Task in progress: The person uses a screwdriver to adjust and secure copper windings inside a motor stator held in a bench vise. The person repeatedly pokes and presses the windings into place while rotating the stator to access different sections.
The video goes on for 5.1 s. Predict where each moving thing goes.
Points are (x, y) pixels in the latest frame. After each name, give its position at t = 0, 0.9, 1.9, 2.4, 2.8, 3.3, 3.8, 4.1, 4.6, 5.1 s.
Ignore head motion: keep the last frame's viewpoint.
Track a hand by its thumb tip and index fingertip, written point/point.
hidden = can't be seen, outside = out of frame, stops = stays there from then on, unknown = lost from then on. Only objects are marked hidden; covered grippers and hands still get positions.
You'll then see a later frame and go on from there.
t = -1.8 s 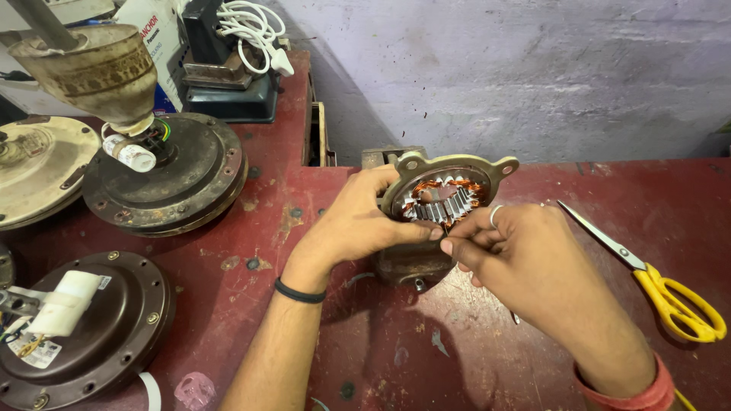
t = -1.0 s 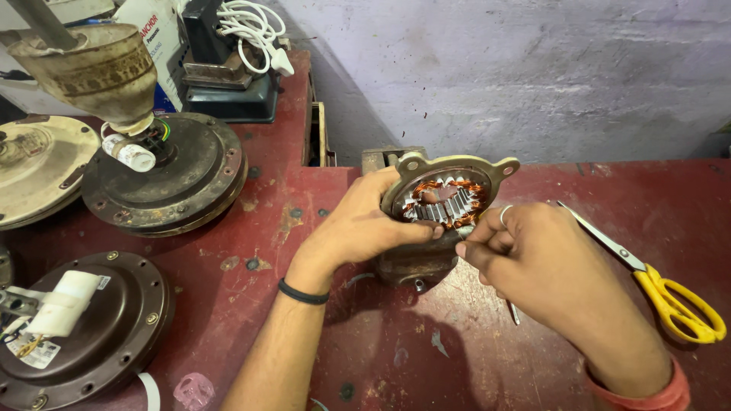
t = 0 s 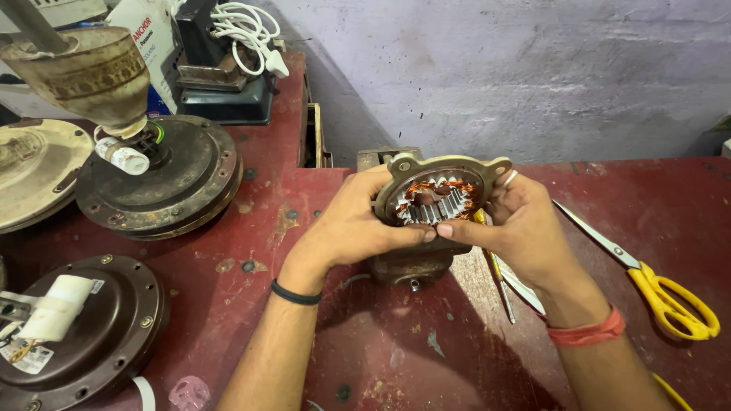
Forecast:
thin copper wire strand: hidden hidden hidden hidden hidden hidden (450, 244) (447, 262) (446, 231) (444, 369)
left hand: (428, 240)/(433, 197) (432, 234)/(430, 189) (428, 234)/(437, 187) (428, 235)/(432, 194) (427, 233)/(430, 198) (430, 234)/(436, 199) (431, 236)/(433, 192) (454, 242)/(440, 193) (423, 234)/(432, 190) (423, 227)/(422, 203)
right hand: (445, 229)/(450, 176) (440, 230)/(448, 176) (440, 233)/(459, 185) outside outside (565, 401)/(587, 382) (458, 263)/(464, 254) (461, 283)/(464, 278) (462, 232)/(457, 221) (438, 213)/(444, 196)

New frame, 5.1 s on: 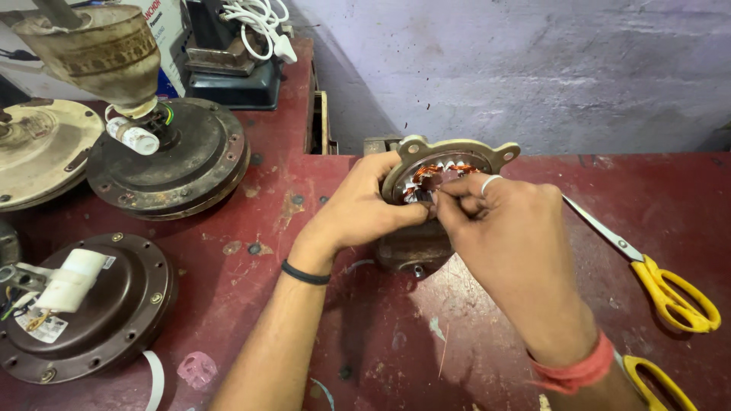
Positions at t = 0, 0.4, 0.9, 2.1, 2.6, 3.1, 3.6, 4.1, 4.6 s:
thin copper wire strand: (443, 342) (445, 221) hidden (438, 219) (451, 221) (451, 219) (452, 230) stops
left hand: (426, 210)/(425, 187) (431, 212)/(433, 173) (407, 209)/(429, 171) (432, 219)/(429, 192) (427, 215)/(435, 182) (427, 216)/(436, 178) (425, 217)/(427, 187) (429, 218)/(440, 173) (432, 214)/(439, 171)
right hand: (441, 195)/(448, 178) (450, 234)/(451, 222) (455, 202)/(460, 196) (443, 228)/(443, 212) (456, 235)/(463, 238) (449, 233)/(461, 239) (460, 268)/(465, 271) (448, 208)/(463, 152) (444, 211)/(458, 151)

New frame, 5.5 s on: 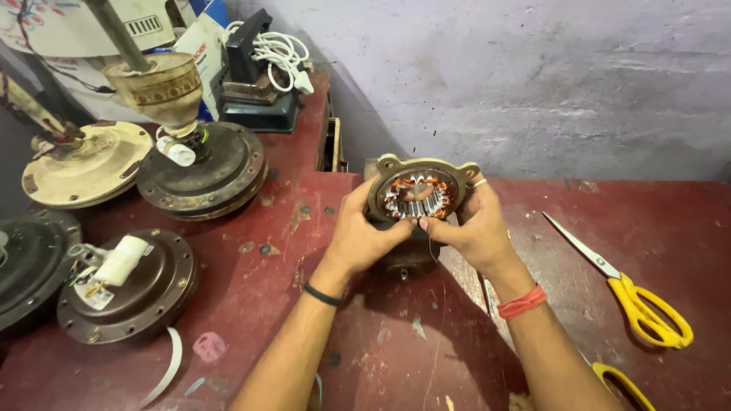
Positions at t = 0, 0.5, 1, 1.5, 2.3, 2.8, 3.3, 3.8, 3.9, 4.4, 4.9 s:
thin copper wire strand: (432, 249) (436, 262) (451, 333) (429, 405) hidden hidden hidden hidden hidden (431, 230) (434, 242)
left hand: (413, 220)/(408, 179) (415, 232)/(407, 192) (425, 236)/(414, 204) (423, 236)/(412, 192) (425, 233)/(416, 203) (423, 231)/(415, 201) (423, 225)/(409, 199) (422, 226)/(415, 194) (422, 228)/(413, 196) (420, 226)/(415, 190) (421, 227)/(417, 190)
right hand: (423, 223)/(440, 178) (428, 233)/(447, 183) (435, 311)/(456, 274) (423, 360)/(423, 351) outside outside/(571, 407) (495, 241)/(508, 225) (441, 233)/(450, 230) (443, 231)/(451, 227) (431, 240)/(442, 236) (441, 265)/(447, 262)

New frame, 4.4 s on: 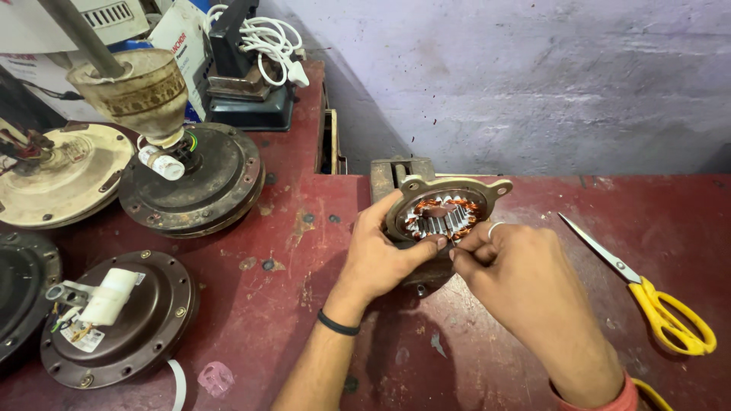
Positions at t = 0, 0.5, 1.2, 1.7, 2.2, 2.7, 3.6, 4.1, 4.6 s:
thin copper wire strand: (451, 243) (456, 256) (452, 275) (451, 233) hidden hidden hidden hidden (456, 253)
left hand: (441, 241)/(432, 201) (442, 243)/(435, 200) (450, 249)/(435, 199) (436, 240)/(434, 207) (412, 243)/(418, 200) (390, 243)/(429, 211) (419, 250)/(419, 216) (439, 242)/(425, 221) (434, 245)/(430, 215)
right hand: (453, 255)/(464, 250) (465, 282)/(471, 278) (459, 310)/(447, 298) (456, 231)/(462, 226) (458, 233)/(463, 222) (454, 226)/(461, 221) (466, 253)/(475, 255) (457, 253)/(470, 263) (453, 264)/(470, 274)

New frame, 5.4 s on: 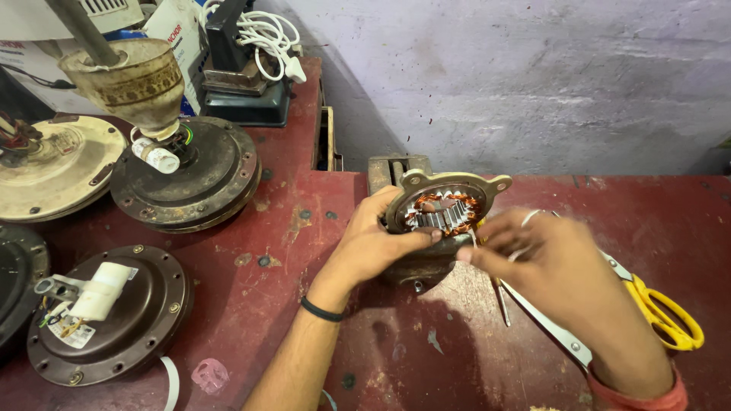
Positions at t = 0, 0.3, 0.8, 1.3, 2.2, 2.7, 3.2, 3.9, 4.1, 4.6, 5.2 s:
yellow-handled screwdriver: (496, 280) (496, 280) (496, 280) (496, 280) (545, 192) hidden (520, 344) (504, 327) (501, 316) (460, 310) (464, 330)
left hand: (435, 239)/(431, 212) (434, 241)/(433, 196) (434, 240)/(435, 213) (433, 242)/(430, 214) (440, 237)/(432, 195) (439, 239)/(436, 205) stops
right hand: (464, 254)/(477, 245) (452, 268)/(471, 274) (450, 275)/(458, 278) (484, 263)/(484, 262) (541, 226)/(536, 225) (496, 259)/(516, 266) (485, 269)/(503, 268) (485, 273)/(501, 272) (479, 274)/(495, 269) (460, 277)/(479, 282) (463, 272)/(475, 284)

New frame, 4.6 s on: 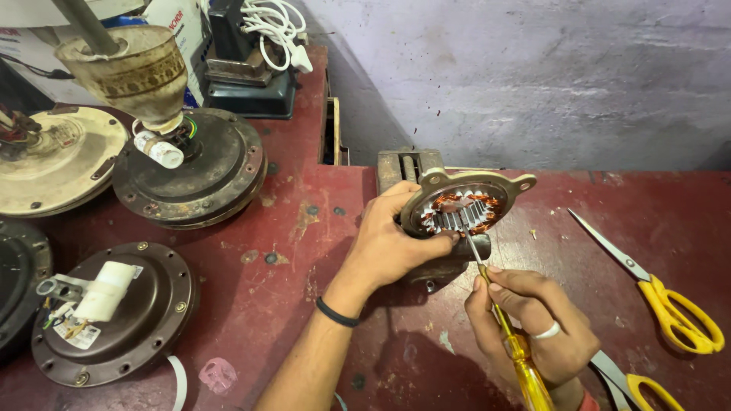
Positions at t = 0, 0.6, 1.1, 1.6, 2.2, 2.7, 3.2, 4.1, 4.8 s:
yellow-handled screwdriver: (514, 342) (515, 366) (511, 378) (520, 365) (541, 376) (535, 361) (699, 168) (503, 84) (498, 69)
right hand: (474, 279)/(494, 286) (477, 274)/(489, 287) (475, 276)/(488, 280) (474, 270)/(485, 280) (496, 293)/(512, 302) (481, 282)/(493, 292) (635, 151)/(670, 130) (488, 140)/(479, 150) (492, 137)/(484, 143)

